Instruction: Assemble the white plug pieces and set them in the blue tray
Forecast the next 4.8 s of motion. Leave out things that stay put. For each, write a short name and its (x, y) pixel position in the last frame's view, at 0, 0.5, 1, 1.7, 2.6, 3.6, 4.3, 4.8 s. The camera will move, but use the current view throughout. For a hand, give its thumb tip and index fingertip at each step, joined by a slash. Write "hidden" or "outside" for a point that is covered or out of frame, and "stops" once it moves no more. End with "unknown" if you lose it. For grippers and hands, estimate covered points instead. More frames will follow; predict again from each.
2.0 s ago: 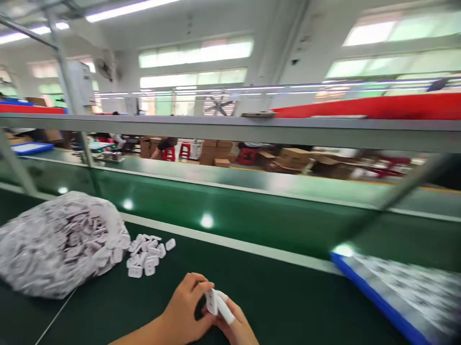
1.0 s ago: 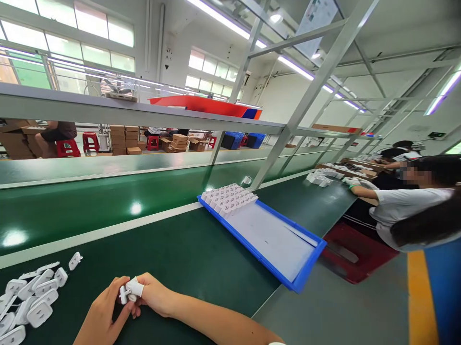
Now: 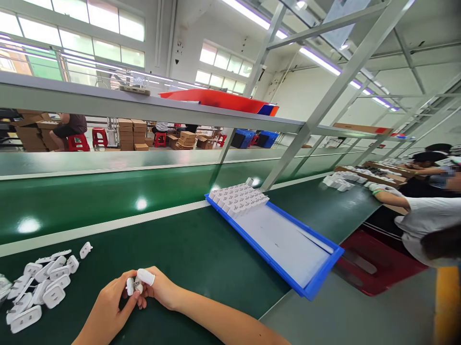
white plug cover plate with prongs: (130, 286) (130, 287) (131, 286) (130, 279) (131, 271) (137, 274) (147, 268) (179, 200)
left hand: (137, 289)/(138, 276) (136, 290)/(137, 277) (133, 290)/(138, 277) (130, 286)/(133, 270) (128, 278)/(131, 266) (130, 282)/(135, 261) (130, 281)/(137, 264) (133, 279)/(138, 272)
right hand: (137, 270)/(132, 291) (131, 282)/(135, 292) (130, 281)/(135, 295) (130, 279)/(133, 289) (133, 272)/(132, 280) (138, 263)/(133, 277) (142, 258)/(139, 279) (175, 200)/(176, 203)

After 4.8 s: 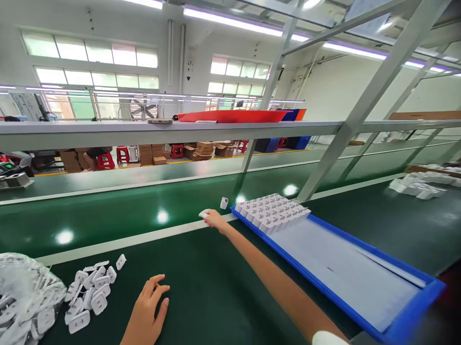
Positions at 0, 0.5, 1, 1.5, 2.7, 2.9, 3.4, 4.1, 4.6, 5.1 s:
white plug cover plate with prongs: (204, 215) (188, 243) (162, 289) (177, 288) (163, 296) (165, 293) (161, 297) (155, 291) (163, 291) (162, 287)
white plug charger housing: (224, 203) (211, 205) (154, 299) (150, 313) (155, 308) (156, 307) (154, 308) (151, 304) (167, 308) (167, 302)
left hand: (166, 296)/(170, 289) (165, 296)/(170, 290) (155, 287)/(162, 292) (152, 291)/(163, 298) (170, 310)/(165, 310) (170, 308)/(165, 308) (168, 309)/(162, 292) (155, 286)/(155, 288) (163, 322)/(158, 309) (162, 311)/(159, 305)
right hand: (201, 215)/(201, 218) (211, 204)/(211, 205) (158, 301)/(155, 296) (173, 285)/(167, 274) (161, 291)/(164, 297) (161, 288)/(167, 297) (158, 292)/(163, 298) (152, 323)/(152, 288) (166, 333)/(159, 292) (166, 328)/(159, 287)

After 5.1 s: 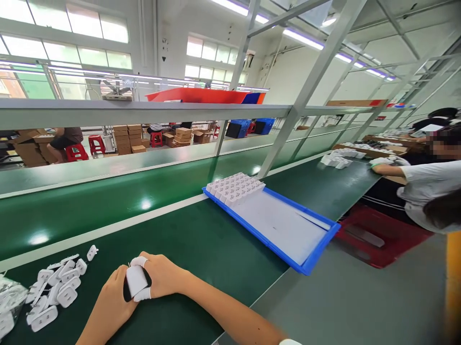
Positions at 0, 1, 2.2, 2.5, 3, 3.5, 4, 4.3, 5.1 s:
white plug cover plate with prongs: (134, 268) (244, 206) hidden hidden hidden hidden hidden hidden hidden
white plug charger housing: (136, 280) (244, 208) hidden hidden hidden hidden hidden hidden hidden
white plug cover plate with prongs: (92, 252) (92, 252) (88, 255) (123, 254) (134, 276) (135, 277) (136, 279) stops
left hand: (135, 289)/(132, 284) (139, 284)/(143, 278) (129, 286)/(134, 277) (123, 274)/(122, 259) (130, 283)/(133, 277) (132, 285)/(132, 285) (134, 287)/(132, 288) (133, 287)/(131, 289) (138, 285)/(133, 292)
right hand: (137, 302)/(130, 268) (239, 208)/(243, 205) (91, 259)/(79, 263) (112, 260)/(111, 260) (126, 279)/(132, 278) (126, 279)/(134, 282) (127, 281)/(135, 285) stops

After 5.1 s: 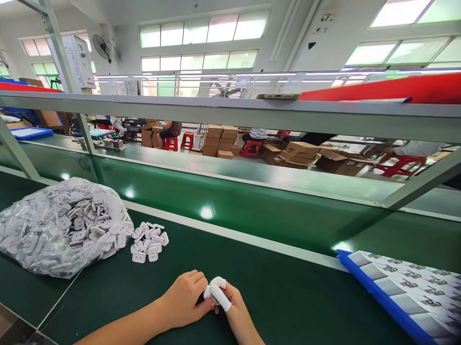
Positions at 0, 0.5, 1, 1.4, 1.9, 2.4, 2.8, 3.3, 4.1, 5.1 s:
left hand: (211, 298)/(205, 300) (212, 301)/(206, 296) (204, 285)/(206, 287) (203, 280)/(205, 285) (201, 278)/(211, 280) (200, 274)/(200, 293) (200, 274)/(201, 292) (200, 274)/(201, 293) (193, 286)/(197, 302) (194, 287)/(197, 303)
right hand: (207, 285)/(210, 299) (209, 284)/(213, 299) (211, 281)/(207, 293) (203, 288)/(205, 275) (205, 285)/(204, 277) (205, 286)/(208, 287) (206, 287)/(207, 284) stops

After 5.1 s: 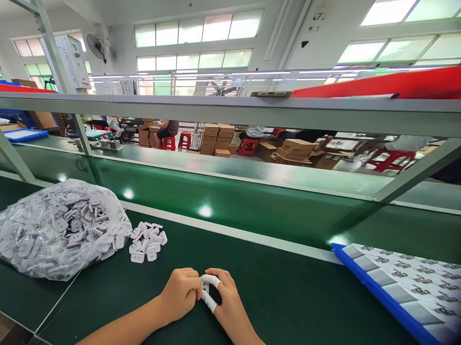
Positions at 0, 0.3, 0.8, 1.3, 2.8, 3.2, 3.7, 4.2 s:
white plug cover plate with prongs: (205, 288) (205, 289) (206, 288) (208, 292) (212, 297) (208, 292) (207, 295) (208, 297)
right hand: (206, 287)/(202, 282) (206, 287)/(202, 281) (206, 286)/(202, 281) (206, 287)/(202, 286) (205, 292)/(210, 285) (209, 290)/(212, 290) (207, 290)/(208, 298) (212, 289)/(207, 299)

